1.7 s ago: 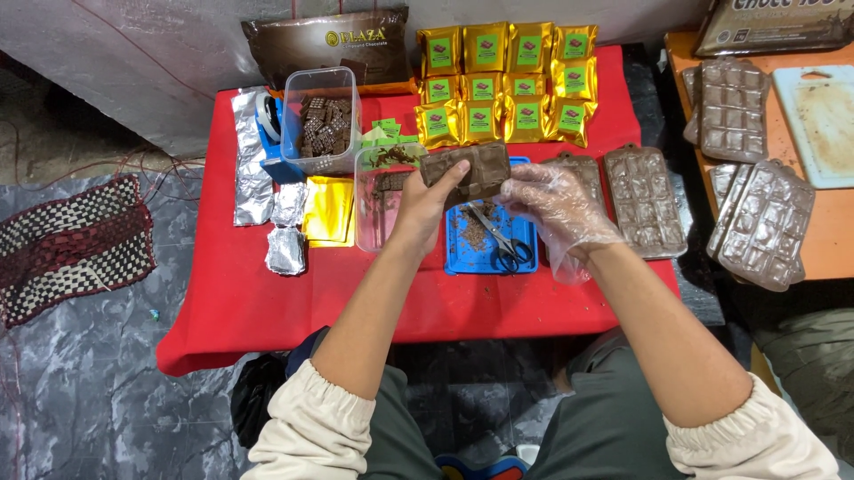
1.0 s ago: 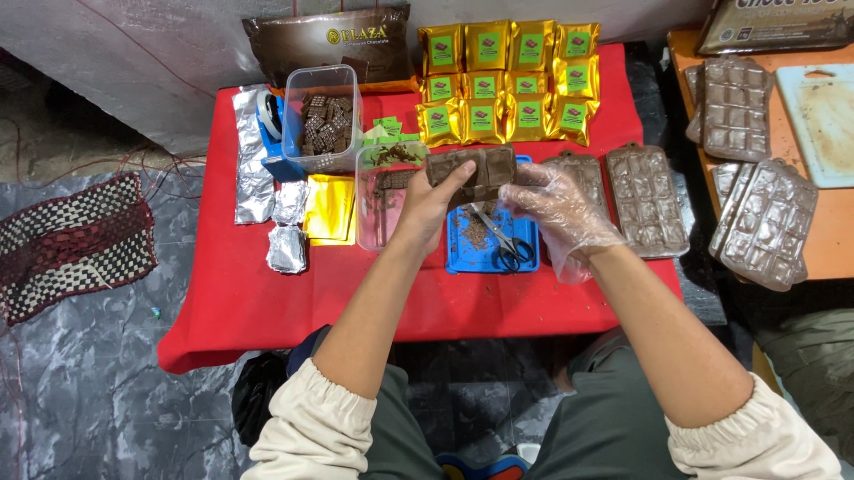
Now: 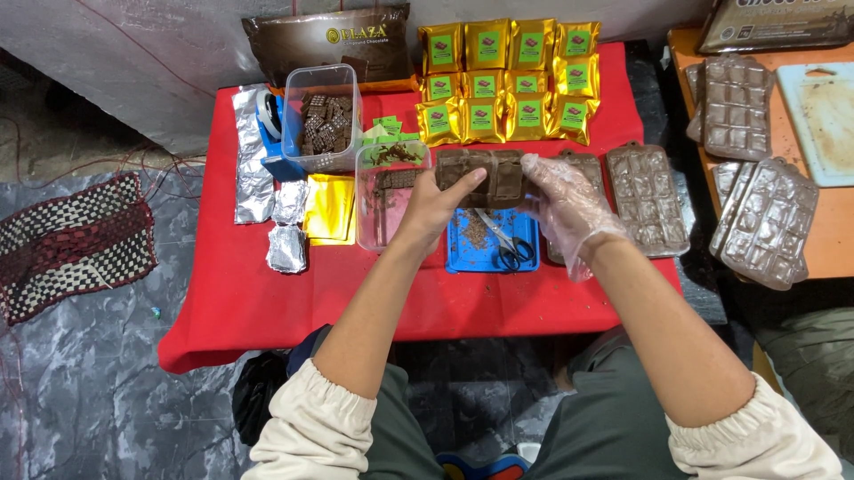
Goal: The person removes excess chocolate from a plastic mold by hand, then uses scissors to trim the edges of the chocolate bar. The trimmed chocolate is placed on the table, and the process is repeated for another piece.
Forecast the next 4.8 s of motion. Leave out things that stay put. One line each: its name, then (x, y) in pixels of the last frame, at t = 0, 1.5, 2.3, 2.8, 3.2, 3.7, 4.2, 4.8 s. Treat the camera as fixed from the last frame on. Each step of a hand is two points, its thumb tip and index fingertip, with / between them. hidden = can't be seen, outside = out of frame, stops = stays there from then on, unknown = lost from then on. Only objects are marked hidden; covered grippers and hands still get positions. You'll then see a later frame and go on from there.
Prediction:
brown flexible chocolate mold: (480, 177) (473, 165) (468, 171) (469, 174) (466, 175) (459, 168) (458, 169) (478, 186)
left hand: (487, 173)/(480, 166) (484, 172)/(477, 166) (478, 169)/(472, 163) (480, 181)/(478, 177) (481, 177)/(480, 171) (471, 171)/(467, 165) (467, 167)/(466, 162) (478, 184)/(470, 175)
right hand: (521, 158)/(510, 168) (498, 174)/(509, 162) (535, 162)/(534, 136) (504, 166)/(519, 147) (509, 165)/(512, 156) (522, 174)/(520, 169) (515, 175)/(514, 144) (523, 154)/(515, 166)

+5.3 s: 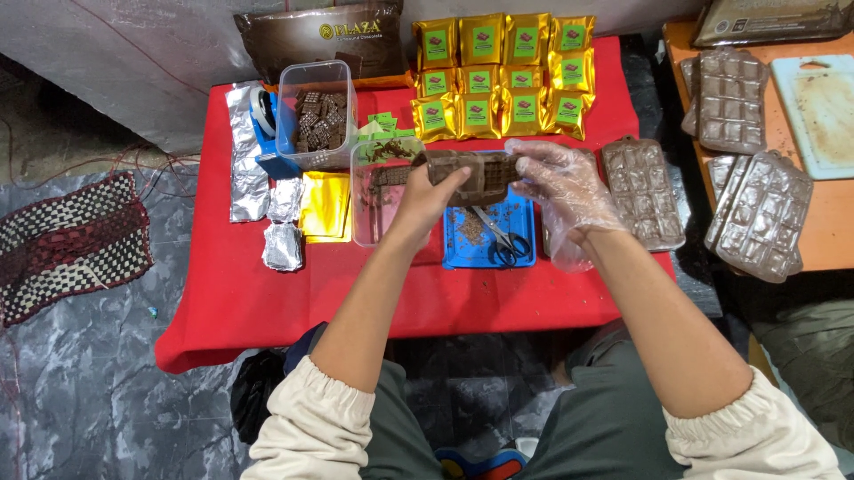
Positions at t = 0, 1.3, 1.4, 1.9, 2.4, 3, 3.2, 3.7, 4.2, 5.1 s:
brown flexible chocolate mold: (468, 175) (571, 193) (574, 197) (573, 204) stops
small chocolate bar: hidden hidden hidden hidden hidden (541, 191) (500, 189) (477, 195) (488, 182) (491, 184)
left hand: (471, 169)/(464, 165) (463, 164)/(467, 159) (461, 165)/(464, 158) (464, 171)/(461, 159) (458, 174)/(456, 153) (484, 205)/(490, 193) (498, 205)/(496, 192) (487, 207)/(487, 196) (481, 188)/(480, 182) (481, 184)/(480, 178)
right hand: (519, 163)/(518, 144) (594, 197)/(598, 188) (602, 207)/(605, 195) (604, 231)/(604, 210) (615, 232)/(614, 214) (539, 207)/(538, 172) (501, 204)/(507, 165) (473, 194)/(476, 181) (508, 175)/(501, 181) (507, 174)/(499, 178)

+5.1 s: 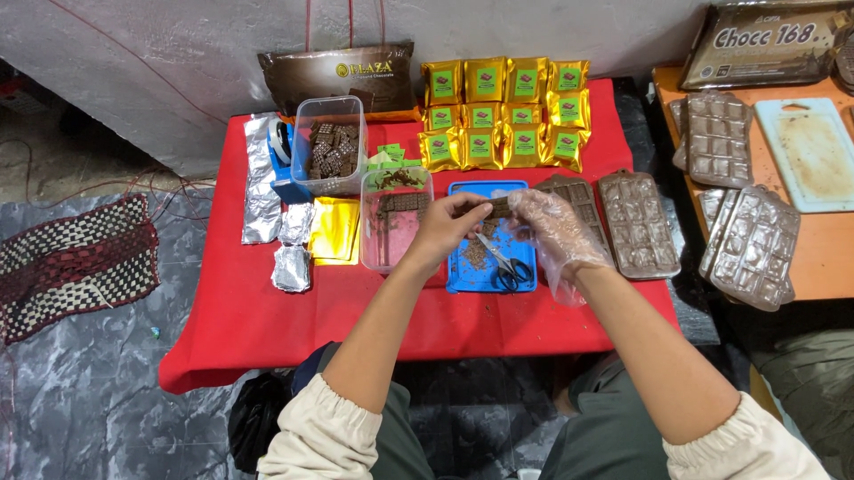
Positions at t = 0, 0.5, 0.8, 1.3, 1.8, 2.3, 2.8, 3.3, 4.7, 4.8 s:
black-handled scissors: (503, 263) (503, 263) (503, 263) (503, 263) (500, 257) (500, 247) (522, 240) (522, 260) stops
small chocolate bar: (498, 208) (496, 205) (494, 204) (493, 204) (481, 197) (480, 201) (488, 204) (492, 202) stops
left hand: (488, 208)/(486, 203) (487, 205)/(487, 198) (485, 203)/(485, 196) (483, 203)/(483, 198) (473, 200)/(470, 197) (472, 198)/(472, 197) (487, 200)/(488, 196) (481, 201)/(483, 195) (492, 207)/(493, 198) (494, 206)/(495, 197)
right hand: (512, 199)/(505, 202) (508, 195)/(504, 205) (509, 202)/(504, 206) (510, 201)/(503, 205) (507, 280)/(505, 257) (509, 271)/(507, 255) (496, 266)/(506, 242) (488, 262)/(497, 260) (493, 265)/(507, 253) (492, 267)/(506, 255)

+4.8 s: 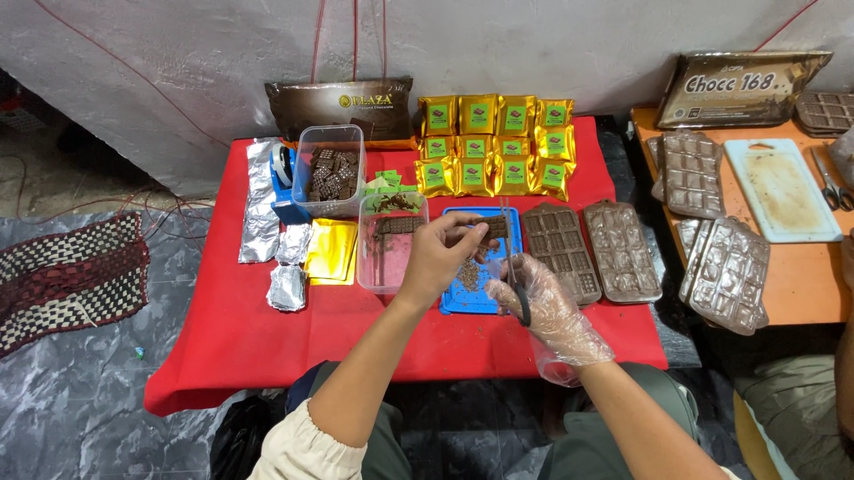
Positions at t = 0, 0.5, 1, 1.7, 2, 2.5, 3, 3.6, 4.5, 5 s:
black-handled scissors: (514, 273) (514, 273) (514, 273) (517, 266) (520, 263) (507, 278) (508, 278) (507, 277) (537, 252) (542, 249)
small chocolate bar: (492, 228) (494, 228) (493, 229) (484, 228) (481, 228) (482, 226) (484, 228) (485, 228) (497, 246) (507, 255)
left hand: (491, 228)/(491, 220) (490, 229)/(491, 221) (492, 228)/(492, 221) (479, 226)/(477, 224) (480, 225)/(479, 223) (481, 223)/(478, 222) (484, 228)/(480, 226) (484, 227)/(479, 227) (499, 248)/(496, 246) (499, 265)/(499, 254)
right hand: (487, 286)/(500, 276) (490, 286)/(503, 278) (489, 286)/(505, 281) (490, 277)/(501, 275) (497, 275)/(505, 272) (481, 289)/(489, 286) (485, 286)/(493, 287) (483, 288)/(495, 292) (508, 260)/(513, 253) (514, 256)/(517, 255)

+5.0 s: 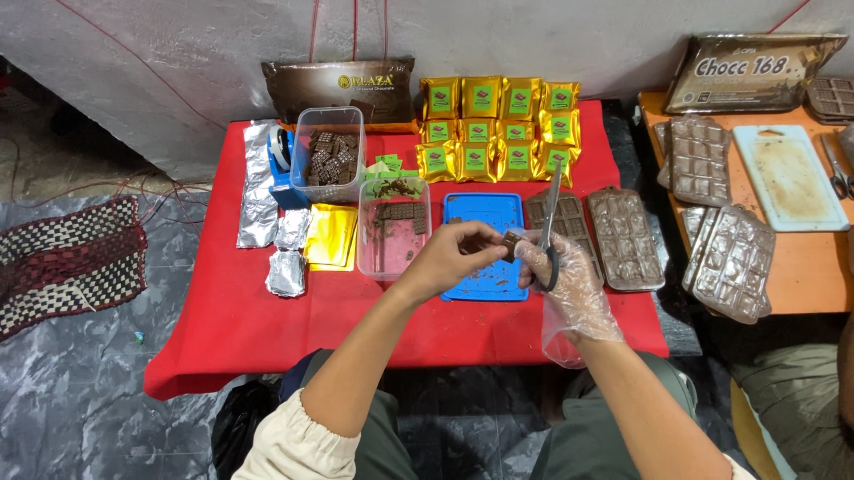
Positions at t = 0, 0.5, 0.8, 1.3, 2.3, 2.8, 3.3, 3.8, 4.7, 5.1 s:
black-handled scissors: (547, 237) (542, 237) (527, 248) (510, 266) stops
small chocolate bar: (511, 243) (502, 239) (488, 210) stops
left hand: (503, 253)/(503, 242) (501, 250)/(499, 243) (486, 214)/(481, 211) (482, 214)/(479, 210) (488, 217)/(483, 212) (489, 218)/(483, 213) (489, 218)/(483, 214) (488, 218)/(483, 211) (487, 212)/(486, 211) (487, 211)/(484, 213)
right hand: (519, 243)/(521, 243) (515, 246)/(517, 246) (497, 264)/(502, 261) (482, 273)/(488, 282) (484, 271)/(491, 275) (485, 272)/(494, 278) (490, 272)/(496, 277) (491, 273)/(500, 280) (491, 272)/(498, 278) (486, 276)/(494, 280)

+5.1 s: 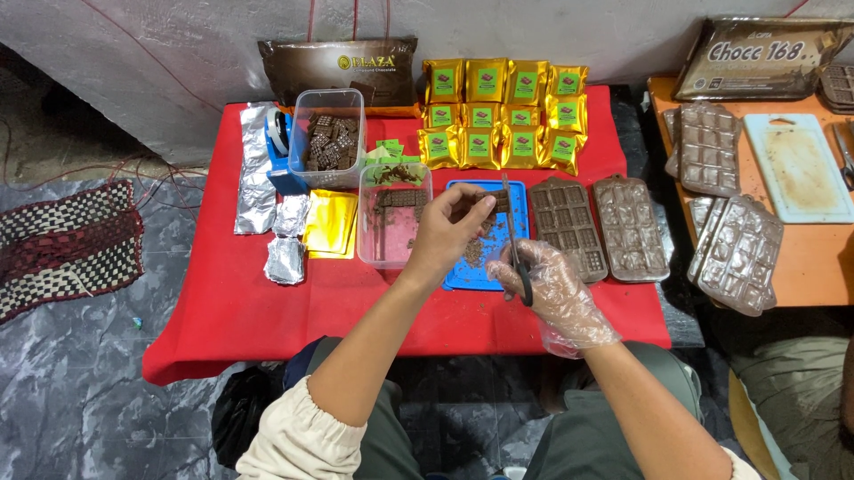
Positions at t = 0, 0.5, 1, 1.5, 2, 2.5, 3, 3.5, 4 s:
black-handled scissors: (515, 253) (518, 250) (558, 227) (555, 228) (530, 240) (510, 263) stops
small chocolate bar: (494, 201) (492, 201) (516, 233) (511, 226) (491, 215) (478, 209) stops
left hand: (493, 199)/(489, 201) (489, 198)/(487, 197) (511, 234)/(512, 232) (512, 227)/(510, 228) (501, 220)/(495, 220) (487, 211)/(482, 210) stops
right hand: (490, 266)/(498, 270) (489, 264)/(498, 269) (531, 230)/(532, 234) (525, 233)/(526, 238) (500, 253)/(504, 247) (482, 277)/(488, 279) (484, 277)/(487, 281) (484, 277)/(489, 284) (485, 277)/(494, 283)

